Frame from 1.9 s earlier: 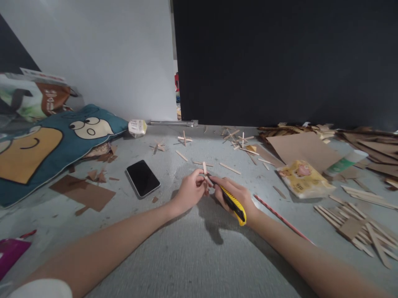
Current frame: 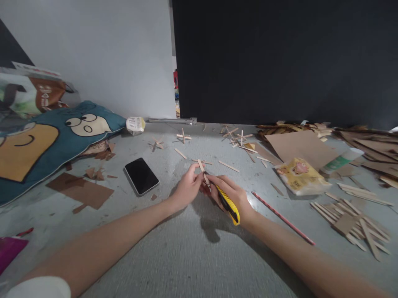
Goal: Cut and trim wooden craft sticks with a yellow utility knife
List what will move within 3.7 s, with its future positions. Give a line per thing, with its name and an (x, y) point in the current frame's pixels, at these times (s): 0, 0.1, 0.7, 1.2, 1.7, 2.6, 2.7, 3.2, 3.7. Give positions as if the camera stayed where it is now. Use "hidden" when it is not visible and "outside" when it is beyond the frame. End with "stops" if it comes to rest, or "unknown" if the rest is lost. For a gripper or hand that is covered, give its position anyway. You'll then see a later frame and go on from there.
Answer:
yellow and black utility knife: (226, 200) (224, 200) (218, 203) (228, 198) (227, 200) (232, 199) (232, 199) (225, 200) (223, 200)

